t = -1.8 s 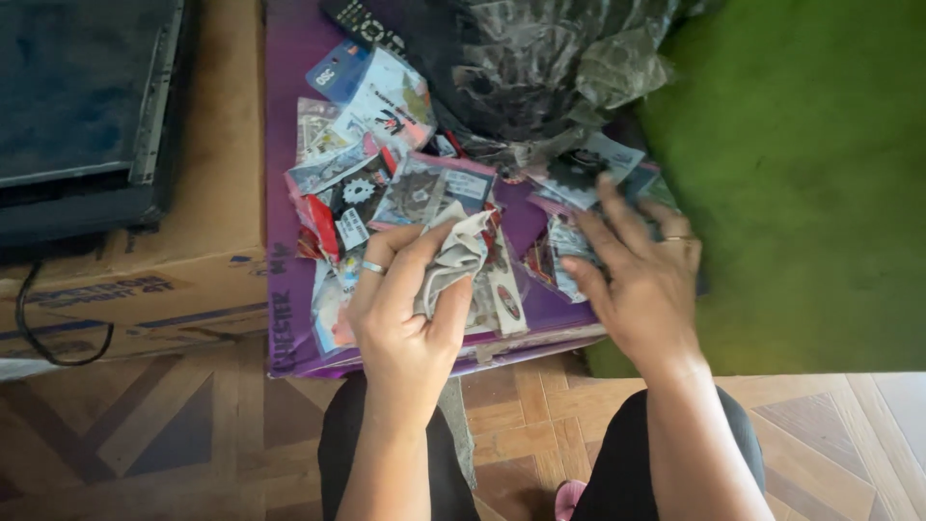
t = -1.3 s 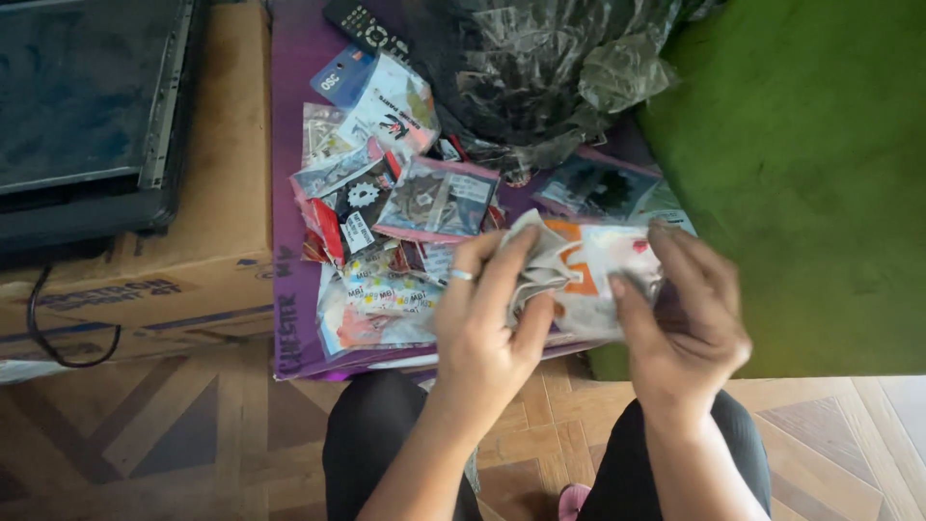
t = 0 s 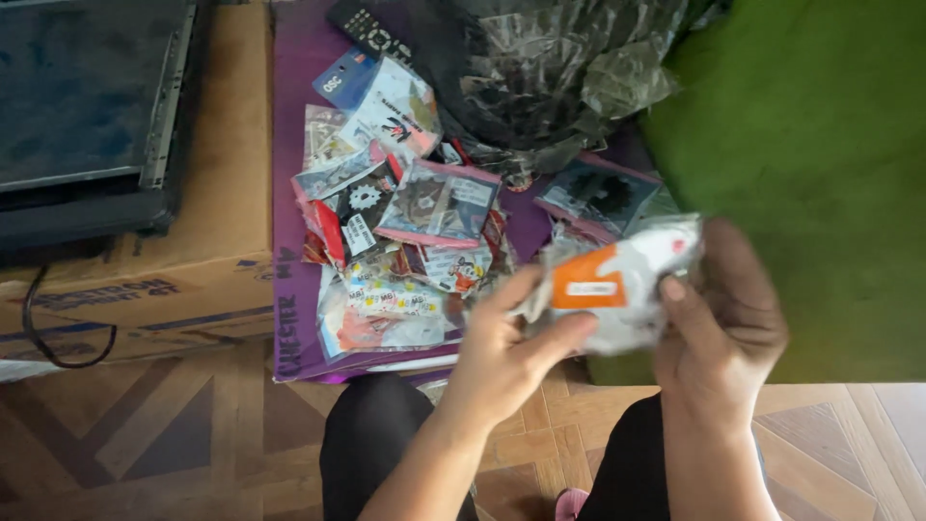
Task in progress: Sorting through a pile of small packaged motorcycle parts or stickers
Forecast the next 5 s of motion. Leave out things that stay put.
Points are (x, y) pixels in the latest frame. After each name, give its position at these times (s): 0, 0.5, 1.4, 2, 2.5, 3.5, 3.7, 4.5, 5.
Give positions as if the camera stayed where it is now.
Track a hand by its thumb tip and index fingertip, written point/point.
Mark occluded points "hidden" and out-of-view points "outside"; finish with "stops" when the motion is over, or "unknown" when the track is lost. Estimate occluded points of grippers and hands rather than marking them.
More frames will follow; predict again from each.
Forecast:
crumpled grey-white cloth: (532, 297) (437, 265) (433, 262) (428, 240) (579, 301) (403, 240) (367, 227) (611, 283) (502, 240)
orange and white sprocket packet: (619, 287) (420, 206) (432, 210) stops
red and black sprocket packet with blue back: (596, 195) (596, 195) (596, 195) (615, 189) (625, 283) (547, 248) (416, 192) (369, 193) (369, 193)
orange and white sprocket packet: hidden hidden hidden hidden (644, 213) (644, 213) (628, 211) (619, 257) (571, 305)
left hand: (586, 325)/(584, 286) (472, 260)/(425, 204) (415, 270)/(419, 227) (435, 251)/(446, 229) (573, 301)/(590, 278) (533, 293)/(523, 262) (399, 249)/(397, 210) (615, 304)/(625, 294) (512, 264)/(520, 239)
right hand: (672, 294)/(722, 232) (612, 257)/(634, 212) (640, 262)/(640, 247) (640, 225)/(629, 214) (669, 269)/(659, 266) (666, 267)/(680, 235) (622, 268)/(650, 205) (684, 270)/(667, 250) (632, 291)/(608, 277)

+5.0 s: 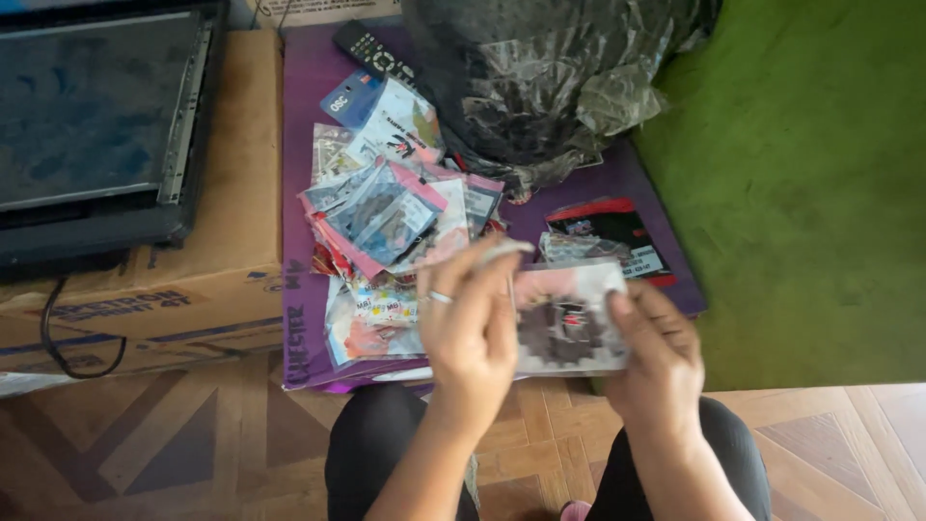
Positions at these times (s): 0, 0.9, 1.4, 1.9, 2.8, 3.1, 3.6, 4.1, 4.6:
crumpled grey-white cloth: (499, 258) (437, 286) (368, 251) (430, 247) (570, 263) (547, 271) (456, 303) (386, 250) (578, 278)
orange and white sprocket packet: (567, 318) (454, 224) (414, 219) (436, 220) stops
small cartoon-printed parts packet: (579, 250) (579, 250) (579, 250) (575, 283) (623, 264) (597, 333) (503, 256) (382, 193) (361, 205)
red and black sprocket packet with blue back: (608, 234) (608, 234) (608, 234) (608, 234) (608, 234) (608, 234) (608, 234) (544, 296) (622, 269)
left hand: (509, 280)/(516, 256) (464, 275)/(445, 250) (402, 261)/(372, 209) (411, 280)/(441, 231) (594, 303)/(610, 274) (590, 305)/(601, 280) (475, 296)/(462, 264) (387, 279)/(384, 218) (581, 313)/(586, 257)
right hand: (625, 305)/(602, 291) (703, 281)/(719, 245) (585, 321)/(592, 255) (588, 302)/(591, 288) (662, 282)/(654, 276) (597, 310)/(590, 297) (621, 289)/(646, 252) (542, 380)/(537, 285) (657, 279)/(648, 272)

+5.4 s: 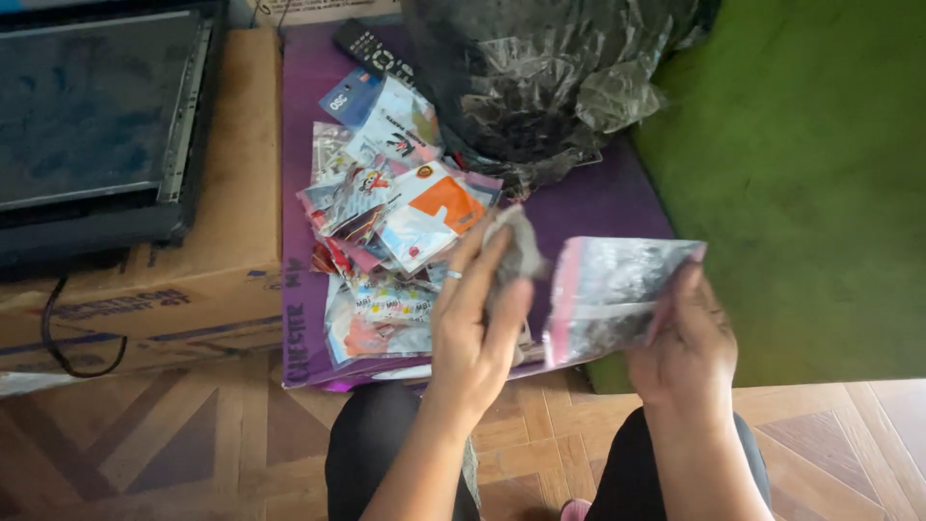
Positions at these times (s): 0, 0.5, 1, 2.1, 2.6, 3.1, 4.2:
crumpled grey-white cloth: (514, 249) (505, 265) (560, 236) (435, 351) (441, 245) (434, 235) (341, 281)
red and black sprocket packet with blue back: (619, 297) (565, 260) (617, 293) (496, 297) (428, 216) (358, 247) (235, 281)
left hand: (524, 283)/(517, 231) (525, 286)/(520, 266) (559, 289)/(568, 245) (477, 329)/(457, 301) (470, 275)/(445, 222) (449, 256)/(433, 224) (367, 296)/(321, 264)
right hand: (708, 275)/(667, 294) (617, 308)/(600, 254) (577, 327)/(633, 285) (643, 302)/(626, 263) (556, 304)/(556, 289) (553, 312)/(557, 286) (534, 278)/(531, 260)

